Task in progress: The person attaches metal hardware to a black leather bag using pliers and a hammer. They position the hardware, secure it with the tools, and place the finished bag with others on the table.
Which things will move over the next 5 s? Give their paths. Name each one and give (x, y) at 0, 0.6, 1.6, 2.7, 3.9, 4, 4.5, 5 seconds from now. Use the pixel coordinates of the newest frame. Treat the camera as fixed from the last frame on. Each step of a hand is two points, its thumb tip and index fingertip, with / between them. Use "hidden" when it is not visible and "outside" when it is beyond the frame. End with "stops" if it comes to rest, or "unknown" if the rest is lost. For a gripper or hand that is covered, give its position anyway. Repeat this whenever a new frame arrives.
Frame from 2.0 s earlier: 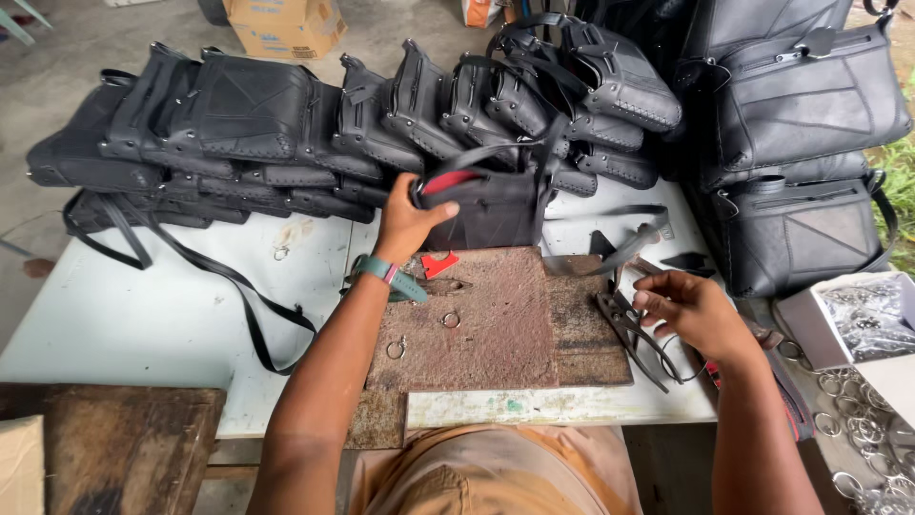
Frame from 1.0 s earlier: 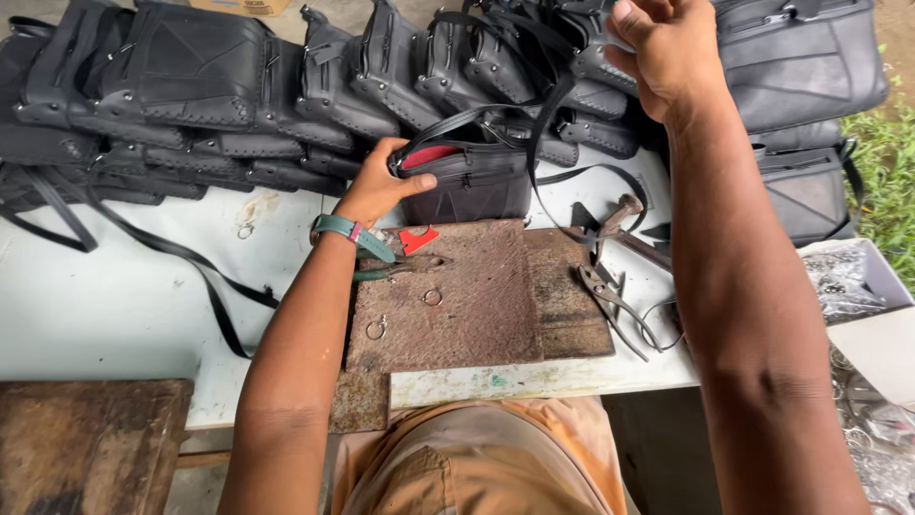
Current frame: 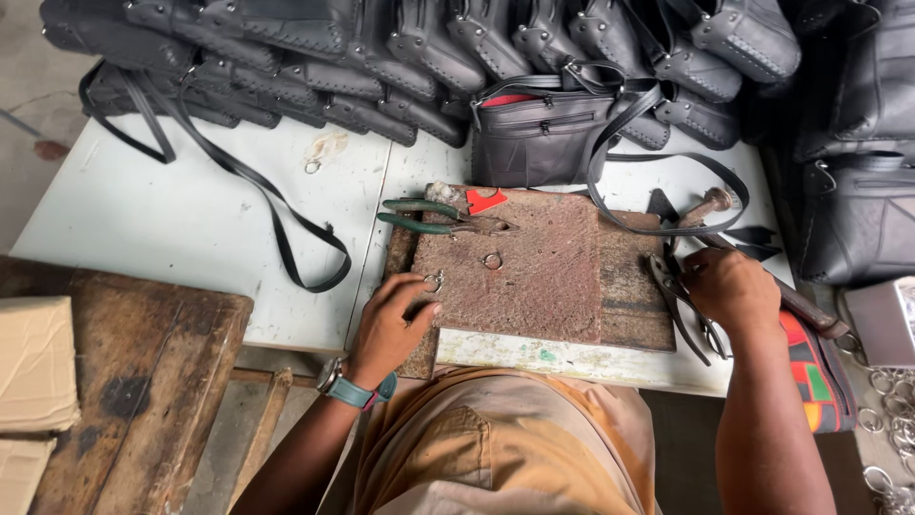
small black leather tab: hidden hidden (569, 286) (548, 269) stops
thin metal hole punch: hidden hidden hidden (575, 279) (502, 275) (502, 276) (499, 274) (473, 291)
claw hammer: (732, 250) (732, 250) (732, 250) (732, 250) (745, 229) (750, 219) (714, 263) (589, 295)
left hand: (435, 307)/(428, 290) (449, 308)/(451, 297) (589, 276)/(588, 259) (580, 287)/(588, 283) (518, 287)/(514, 280) (517, 288)/(512, 284) (514, 284)/(507, 285) (485, 307)/(483, 300)
right hand: (686, 274)/(688, 264) (700, 280)/(698, 273) (690, 285)/(707, 269) (597, 313)/(603, 300) (759, 254)/(750, 225) (766, 245)/(755, 231) (692, 254)/(691, 237) (583, 290)/(590, 277)

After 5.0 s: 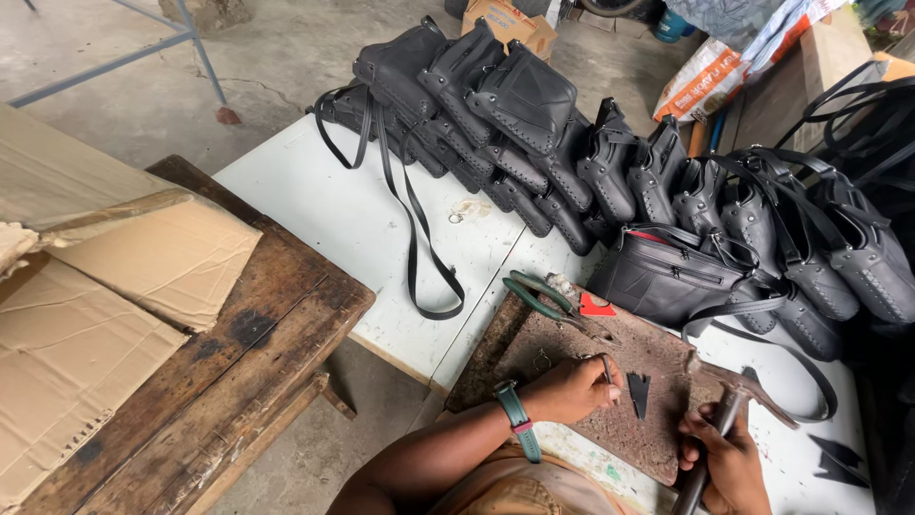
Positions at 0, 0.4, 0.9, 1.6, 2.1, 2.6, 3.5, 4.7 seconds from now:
small black leather tab: (639, 392) (639, 392) (640, 399) (641, 409) (640, 410) (644, 410) (649, 384) (650, 394)
thin metal hole punch: (608, 375) (607, 372) (702, 392) (707, 375) (710, 378) (716, 381) (728, 397) (633, 334)
claw hammer: (722, 422) (717, 425) (738, 432) (819, 452) (815, 447) (852, 423) (910, 423) (867, 511)
left hand: (616, 392)/(612, 386) (621, 390)/(612, 387) (698, 411)/(687, 403) (688, 398)/(681, 393) (687, 401)/(678, 393) (690, 402)/(683, 394) (696, 416)/(691, 405) (583, 344)/(583, 332)
right hand: (695, 419)/(703, 411) (699, 411)/(701, 408) (728, 416)/(727, 409) (785, 438)/(797, 417) (788, 430)/(800, 423) (823, 419)/(847, 409) (871, 422)/(875, 410) outside/(893, 489)

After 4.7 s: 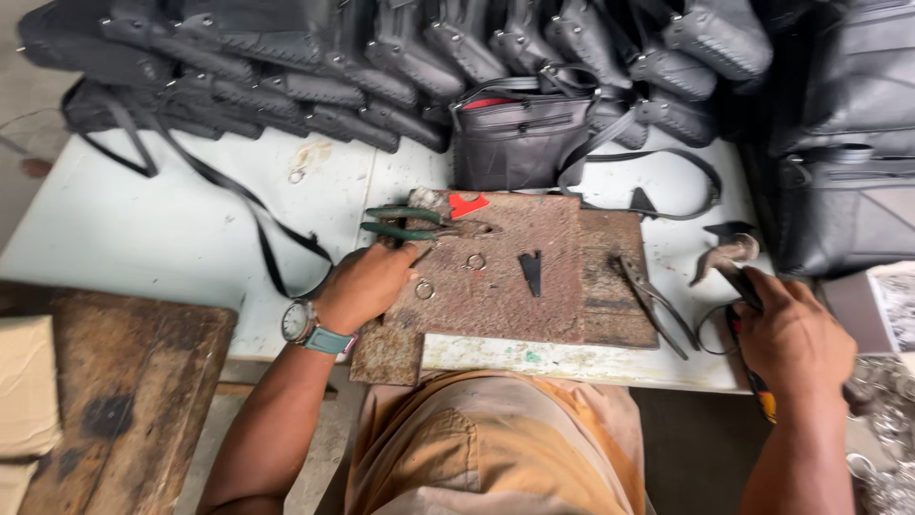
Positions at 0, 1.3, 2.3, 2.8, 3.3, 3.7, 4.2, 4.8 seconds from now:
thin metal hole punch: (420, 257) hidden hidden hidden hidden (454, 258) stops
claw hammer: (746, 290) (706, 265) (727, 285) stops
steel slip-joint pliers: (652, 302) (652, 302) (639, 281) (664, 267) (693, 262) (637, 273) (669, 256) (644, 266)
left hand: (413, 275)/(411, 261) (478, 284)/(478, 287) (512, 248)/(508, 254) (520, 246)/(520, 255) (559, 229)/(553, 228) (590, 233)/(594, 233) (597, 231)/(603, 233) (589, 227)/(598, 230)
right hand: (742, 302)/(752, 268) (685, 268)/(698, 243) (647, 315)/(664, 280) (656, 289)/(657, 313) (678, 288)/(659, 306) (610, 295)/(616, 302) (620, 289)/(620, 288) (623, 291)/(636, 288)

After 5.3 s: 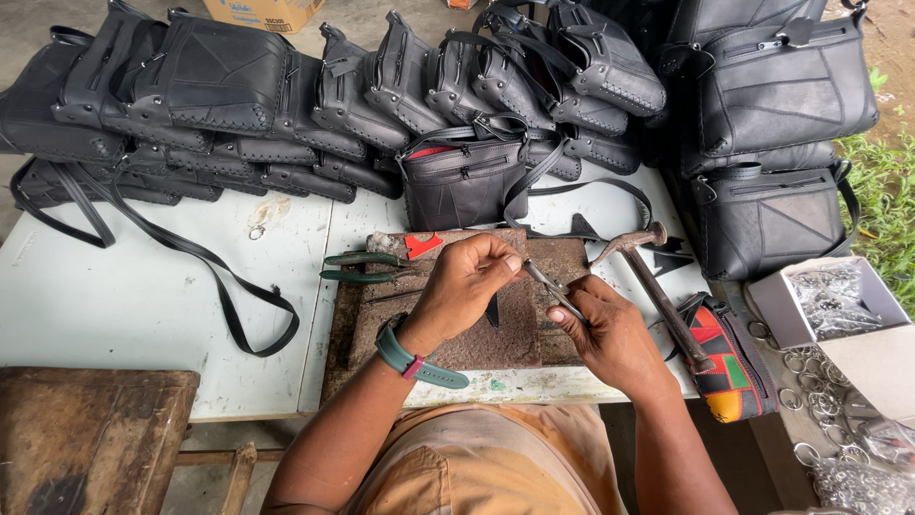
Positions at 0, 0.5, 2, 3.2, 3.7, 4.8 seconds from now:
steel slip-joint pliers: (552, 289) (549, 289) (550, 299) (558, 287) (568, 277) (549, 290)
tiny metal jump ring: (523, 262) (521, 261) (528, 270) (534, 280) (521, 285) (505, 285)
left hand: (517, 261)/(519, 265) (516, 261)/(515, 263) (521, 276)/(525, 272) (517, 282)/(528, 282) (504, 279)/(511, 282) (493, 280)/(498, 281)
right hand: (549, 315)/(567, 311) (548, 314)/(567, 311) (548, 316)/(568, 318) (542, 299)/(554, 284) (593, 270)/(582, 255) (566, 303)/(588, 296)

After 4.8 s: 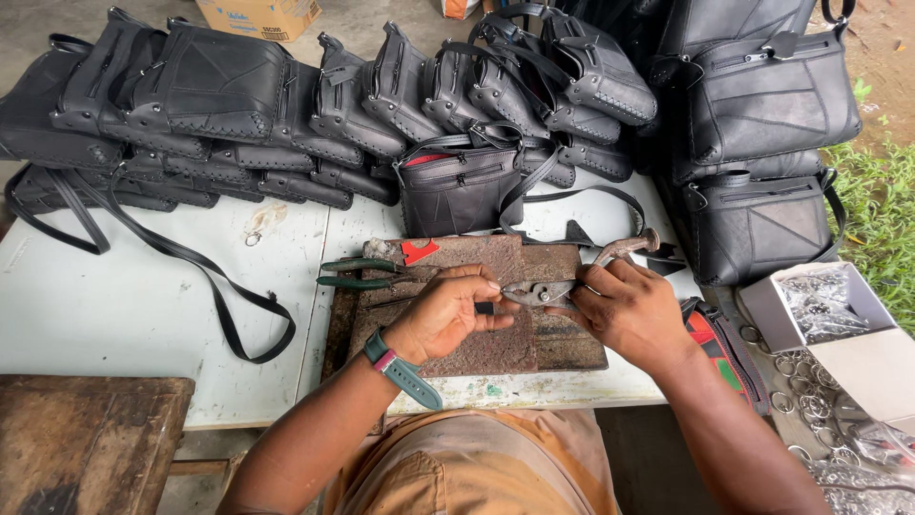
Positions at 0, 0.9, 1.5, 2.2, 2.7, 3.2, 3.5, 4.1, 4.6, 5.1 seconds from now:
steel slip-joint pliers: (545, 295) (560, 301) (565, 306) (555, 301) (553, 301) (552, 293) (560, 293) (570, 308) (573, 313) (567, 330)
tiny metal jump ring: (502, 290) (526, 293) (537, 298) (529, 278) (523, 279) (532, 256) (544, 256) (554, 271) (553, 280) (540, 301)
left hand: (490, 285)/(495, 286) (515, 297)/(513, 290) (523, 305)/(520, 297) (505, 281)/(514, 282) (513, 284)/(514, 281) (523, 255)/(525, 255) (538, 257)/(541, 254) (548, 274)/(551, 269) (552, 279)/(555, 270) (528, 305)/(522, 300)
right hand: (561, 308)/(582, 301) (553, 316)/(577, 305) (547, 320)/(578, 314) (543, 324)/(554, 314) (544, 323)/(566, 316) (561, 315)/(559, 351) (565, 316)/(566, 349) (599, 321)/(608, 365) (603, 329)/(614, 367) (589, 337)/(605, 375)

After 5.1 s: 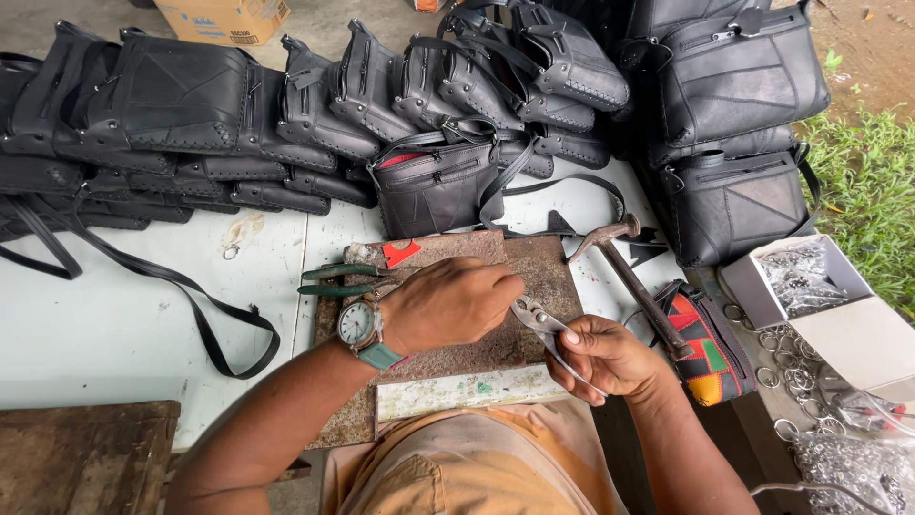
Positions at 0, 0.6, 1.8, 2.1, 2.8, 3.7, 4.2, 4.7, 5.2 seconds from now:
steel slip-joint pliers: (548, 326) (536, 286) (531, 295) (533, 296) (541, 305) (538, 292) (542, 296) hidden hidden
green-handled pliers: (356, 280) (356, 280) (356, 280) (356, 280) (364, 281) (409, 288) (485, 243) (719, 169) (753, 245)
tiny metal jump ring: (518, 299) (513, 265) (504, 275) (505, 277) (519, 284) (517, 272) hidden hidden hidden
left hand: (505, 304)/(498, 300) (499, 271)/(504, 271) (494, 278)/(501, 275) (495, 280)/(501, 278) (358, 325)/(357, 254) (395, 333)/(392, 324) (476, 338)/(494, 308) (635, 293)/(671, 243) (645, 315)/(687, 271)
right hand: (570, 331)/(588, 369) (529, 312)/(541, 307) (527, 313)/(558, 322) (529, 315)/(558, 321) (532, 314)/(549, 316) (542, 302)/(547, 297) (531, 301)/(545, 307) (557, 298)/(556, 285) (555, 297)/(559, 289)

